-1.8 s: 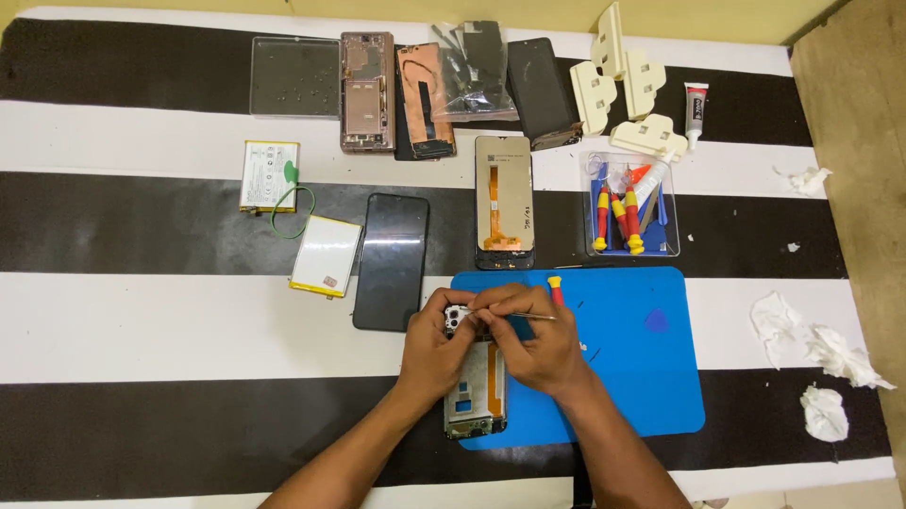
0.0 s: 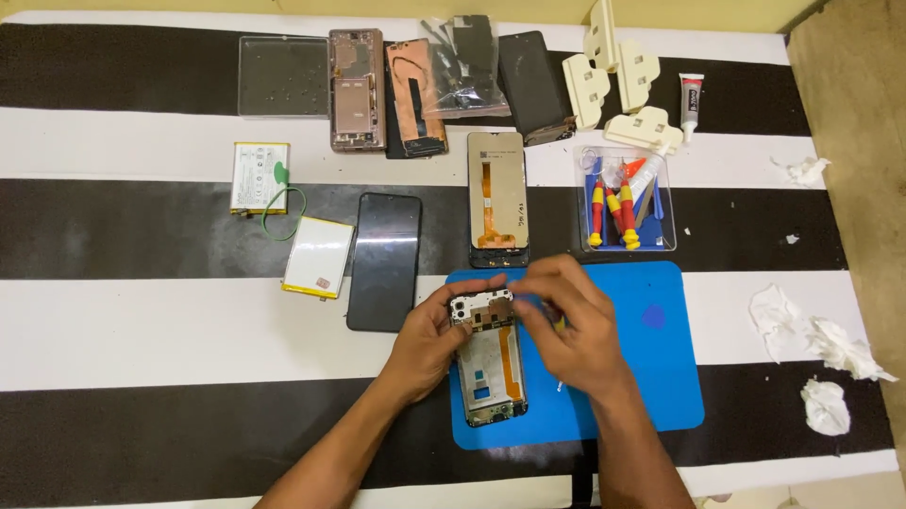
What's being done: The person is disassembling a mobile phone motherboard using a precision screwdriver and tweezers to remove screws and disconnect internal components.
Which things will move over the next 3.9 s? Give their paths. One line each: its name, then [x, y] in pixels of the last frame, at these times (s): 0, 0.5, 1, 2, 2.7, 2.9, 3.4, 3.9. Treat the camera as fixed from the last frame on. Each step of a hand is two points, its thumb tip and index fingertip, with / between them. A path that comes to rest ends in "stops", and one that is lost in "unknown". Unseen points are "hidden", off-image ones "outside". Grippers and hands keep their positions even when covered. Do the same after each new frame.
opened phone chassis with orange flex cable: [488, 358] [487, 356] [482, 361] [467, 367] [466, 368] [464, 367] [465, 369] [464, 352]
left hand: [475, 327]/[491, 279] [470, 331]/[489, 278] [468, 308]/[491, 285] [468, 306]/[472, 297] [465, 309]/[465, 296] [462, 306]/[464, 295] [463, 321]/[452, 290] [472, 357]/[447, 320]

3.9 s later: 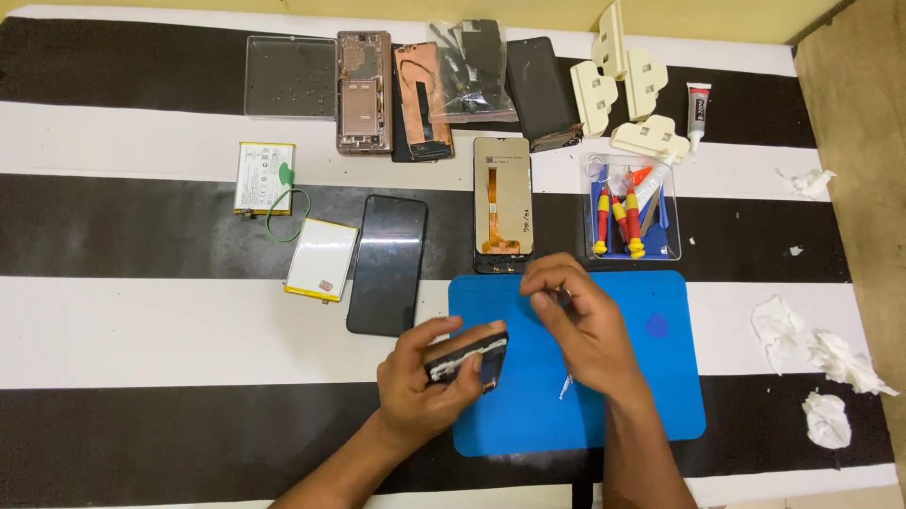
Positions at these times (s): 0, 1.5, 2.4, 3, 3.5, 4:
opened phone chassis with orange flex cable: [469, 356] [462, 356] [457, 353] [453, 352] [450, 352] [453, 361]
metal tweezers: hidden [571, 375] [561, 364] [556, 367] [541, 387] [537, 398]
left hand: [477, 361]/[452, 323] [478, 360]/[457, 330] [472, 354]/[454, 323] [470, 353]/[451, 323] [478, 359]/[471, 321] [471, 362]/[478, 319]
right hand: [532, 296]/[519, 293] [519, 374]/[523, 362] [512, 361]/[515, 355] [506, 357]/[508, 352] [483, 381]/[486, 378] [478, 390]/[486, 387]

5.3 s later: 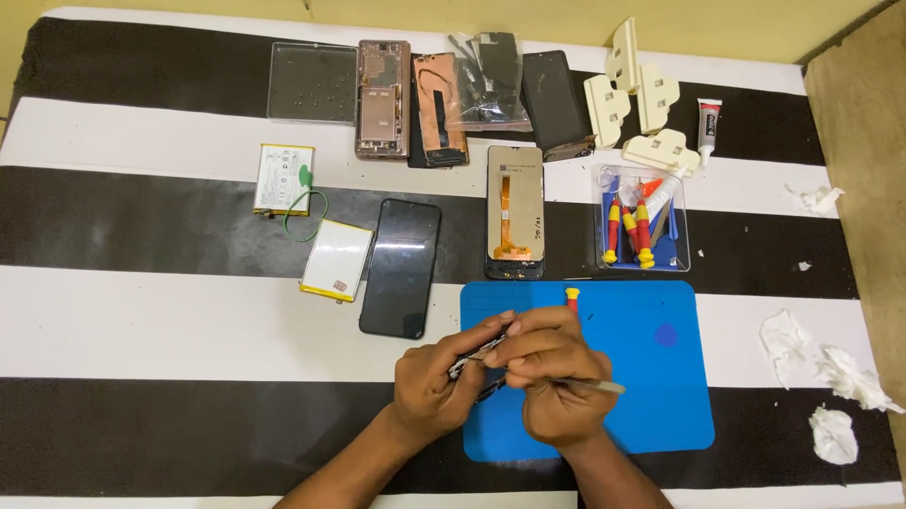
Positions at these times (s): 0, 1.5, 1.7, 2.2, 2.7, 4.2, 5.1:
opened phone chassis with orange flex cable: [480, 359] [477, 388] [477, 388] [474, 386] [473, 385] [467, 377] [476, 382]
metal tweezers: [565, 380] [523, 315] [524, 314] [523, 300] hidden hidden [520, 386]
left hand: [484, 363]/[492, 322] [477, 322]/[474, 281] [473, 319]/[469, 279] [480, 317]/[475, 289] [470, 318]/[478, 308] [464, 308]/[466, 299] [480, 318]/[476, 313]
right hand: [513, 373]/[516, 372] [511, 323]/[506, 328] [510, 321]/[506, 328] [502, 315]/[503, 327] [505, 314]/[499, 312] [632, 276]/[592, 278] [531, 379]/[539, 362]

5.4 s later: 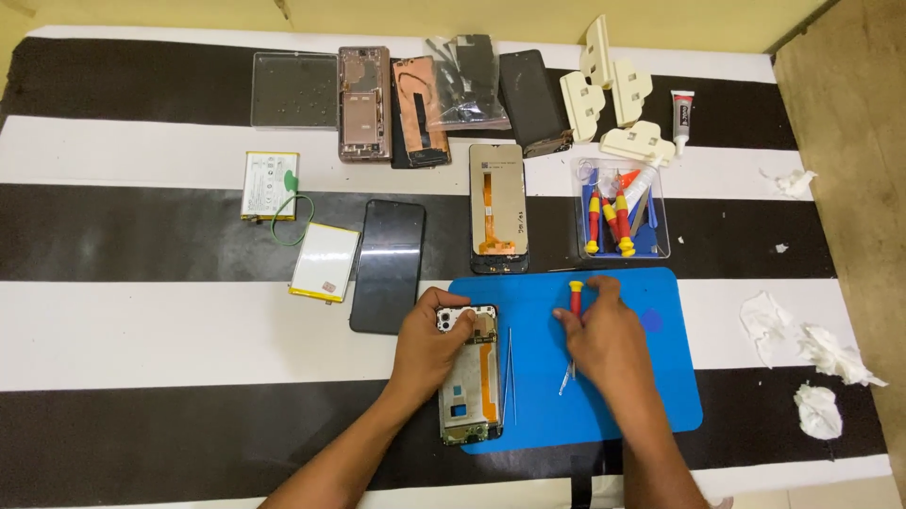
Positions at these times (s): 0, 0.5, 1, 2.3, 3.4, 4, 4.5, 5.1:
right hand: [559, 316]/[591, 290] [551, 318]/[561, 278] [558, 311]/[579, 279] [567, 306]/[593, 277] [560, 310]/[584, 279] [551, 315]/[569, 281] [571, 307]/[608, 262] [547, 315]/[573, 258]

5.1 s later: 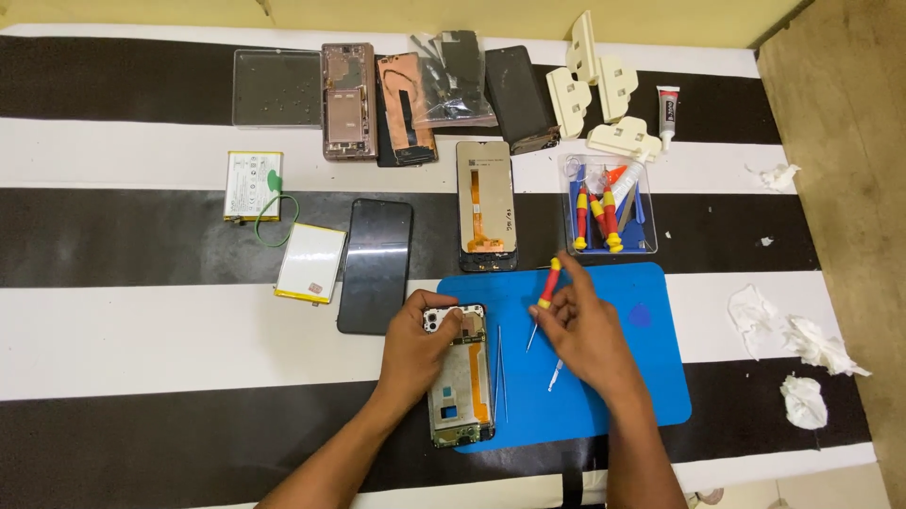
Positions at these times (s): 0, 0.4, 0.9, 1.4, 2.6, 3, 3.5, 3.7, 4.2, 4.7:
opened phone chassis with orange flex cable: [459, 375] [459, 374] [450, 370] [450, 373] [459, 379] [458, 378] [470, 387] [471, 389] [479, 391] [479, 388]
metal tweezers: [500, 373] [500, 373] [501, 365] [516, 374] [566, 288] [570, 285] [548, 320] [537, 316] [538, 316] [549, 315]
red and yellow precision screwdriver: [545, 300] [542, 336] stops
left hand: [464, 317]/[463, 311] [458, 309]/[455, 308] [445, 304]/[442, 300] [447, 306]/[444, 303] [465, 325]/[466, 298] [464, 326]/[463, 297] [473, 341]/[472, 304] [472, 343]/[473, 309] [452, 361]/[484, 315] [468, 338]/[496, 311]
right hand: [536, 313]/[561, 255] [521, 361]/[523, 341] [487, 391]/[503, 379] [517, 386]/[517, 350] [536, 296]/[557, 308] [546, 291]/[552, 291] [506, 327]/[518, 321] [506, 319]/[510, 319] [506, 315]/[513, 318] [511, 315]/[520, 315]

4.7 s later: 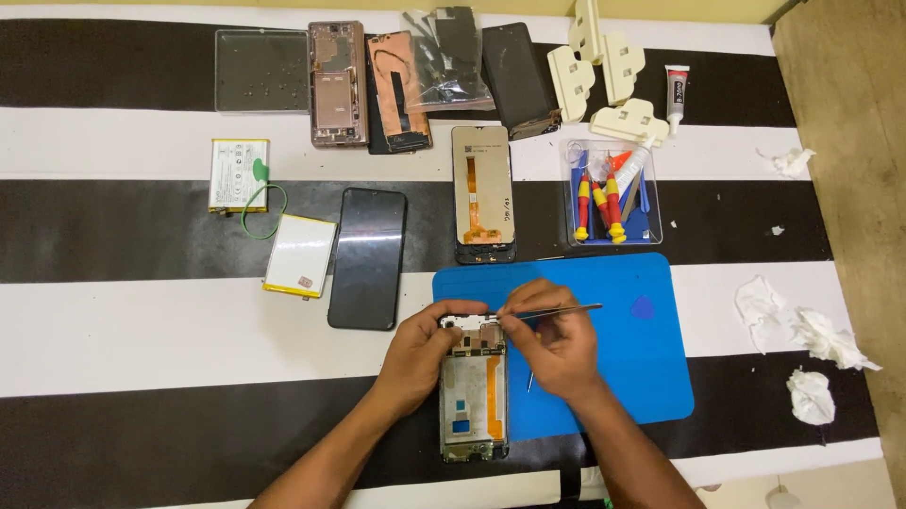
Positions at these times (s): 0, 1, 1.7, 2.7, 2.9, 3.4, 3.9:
metal tweezers: [546, 312] [556, 307] [568, 284] [566, 285] [574, 282] stops
left hand: [462, 335]/[492, 306] [461, 321]/[468, 311] [454, 322]/[469, 308] [448, 316]/[462, 294] stops
right hand: [507, 311]/[516, 311] [513, 309]/[522, 306] [540, 293]/[544, 292] [537, 291]/[544, 294] [546, 287]/[551, 289] stops

